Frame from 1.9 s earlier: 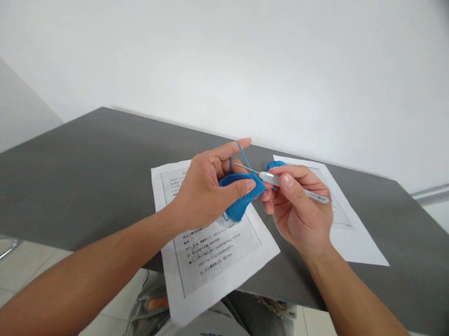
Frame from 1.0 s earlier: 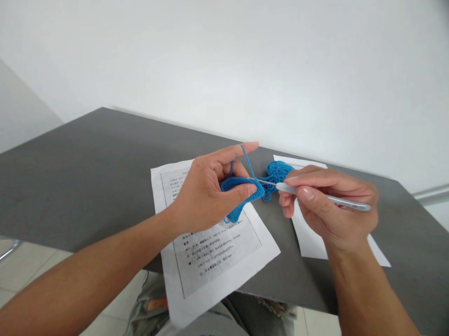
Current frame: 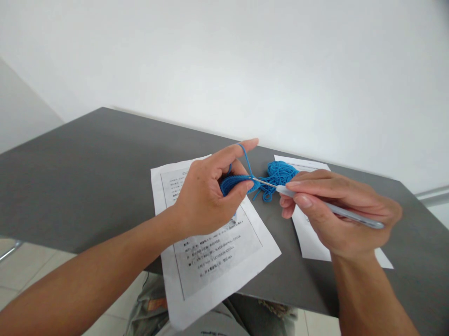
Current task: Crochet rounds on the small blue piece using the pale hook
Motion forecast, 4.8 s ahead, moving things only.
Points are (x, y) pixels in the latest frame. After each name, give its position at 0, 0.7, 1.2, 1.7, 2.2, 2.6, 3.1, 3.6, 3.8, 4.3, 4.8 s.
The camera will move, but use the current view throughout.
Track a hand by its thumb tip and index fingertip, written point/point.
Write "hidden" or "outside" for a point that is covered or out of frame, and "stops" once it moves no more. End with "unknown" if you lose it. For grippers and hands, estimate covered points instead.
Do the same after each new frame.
pale crochet hook: (317, 202) (297, 211) (292, 202) (284, 200) (276, 210) (279, 206) (275, 202) (274, 205) (307, 211) (286, 183) (277, 201)
left hand: (251, 182)/(258, 143) (240, 175)/(252, 150) (258, 181)/(257, 148) (268, 181)/(252, 148) (271, 179)/(259, 143) (265, 176)/(251, 142) (256, 172)/(246, 144) (242, 177)/(249, 152) (246, 180)/(256, 157) (257, 178)/(257, 149) (256, 176)/(252, 148)
right hand: (288, 197)/(293, 183) (268, 197)/(260, 190) (267, 191)/(266, 184) (265, 192)/(265, 181) (254, 205)/(255, 191) (263, 203)/(259, 192) (267, 210)/(259, 195) (268, 209)/(260, 200) (276, 204)/(273, 199) (283, 171)/(275, 169) (260, 187)/(253, 186)

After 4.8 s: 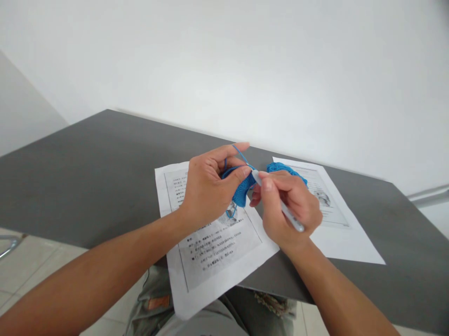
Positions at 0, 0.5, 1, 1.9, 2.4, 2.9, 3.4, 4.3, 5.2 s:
pale crochet hook: (274, 195) (270, 198) (287, 195) (302, 205) (305, 204) (308, 204) (313, 197) (282, 179) (306, 192)
small blue crocheted piece: (240, 186) (234, 190) (234, 186) (228, 191) (227, 192) (226, 194) (229, 195) (242, 189) (241, 194)
left hand: (255, 173)/(252, 148) (259, 169)/(257, 136) (257, 168)/(256, 145) (248, 189)/(258, 168) (248, 191)/(258, 171) (249, 192)/(254, 181) (254, 190)/(256, 181) (265, 183)/(259, 154) (260, 187)/(259, 156)
right hand: (259, 183)/(252, 181) (250, 199)/(269, 174) (264, 196)/(266, 177) (274, 203)/(270, 190) (277, 202)/(276, 189) (279, 206)/(276, 193) (293, 195)/(290, 183) (281, 175)/(276, 168) (295, 194)/(290, 180)

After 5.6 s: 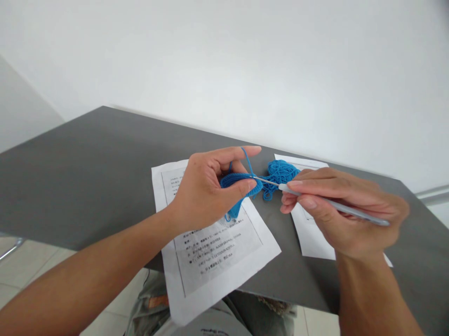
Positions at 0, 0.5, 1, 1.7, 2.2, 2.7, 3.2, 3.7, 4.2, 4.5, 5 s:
pale crochet hook: (320, 200) (312, 209) (299, 202) (301, 200) (275, 207) (283, 210) (289, 207) (279, 201) (274, 202) (318, 210) (322, 195)
small blue crocheted piece: (239, 193) (235, 182) (232, 175) (244, 191) (241, 190) (238, 192) (238, 187) (236, 182) (231, 178) (234, 185) (236, 188)
left hand: (256, 184)/(260, 152) (247, 176)/(258, 151) (241, 168)/(250, 142) (270, 183)/(266, 150) (272, 171)/(258, 146) (264, 170)/(260, 144) (261, 166)/(255, 142) (255, 165)/(251, 147) (242, 171)/(252, 166) (246, 183)/(258, 174) (251, 182)/(258, 171)
right hand: (291, 198)/(293, 183) (279, 199)/(273, 194) (271, 188)/(270, 181) (276, 191)/(281, 181) (258, 193)/(253, 182) (258, 200)/(261, 186) (265, 198)/(270, 184) (268, 204)/(261, 191) (269, 209)/(261, 196) (282, 201)/(280, 195) (303, 183)/(299, 179)

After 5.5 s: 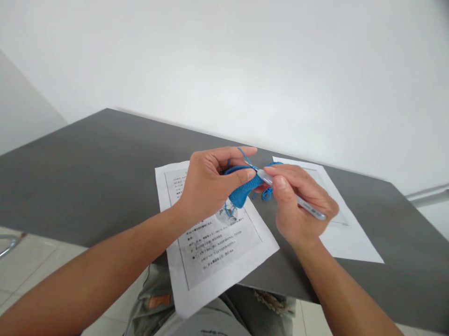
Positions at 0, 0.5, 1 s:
pale crochet hook: (286, 191) (267, 198) (281, 192)
left hand: (261, 176)/(258, 154) (262, 171)/(253, 146) (259, 169)/(255, 146)
right hand: (271, 178)/(264, 173) (253, 188)/(248, 174) (260, 192)/(266, 173)

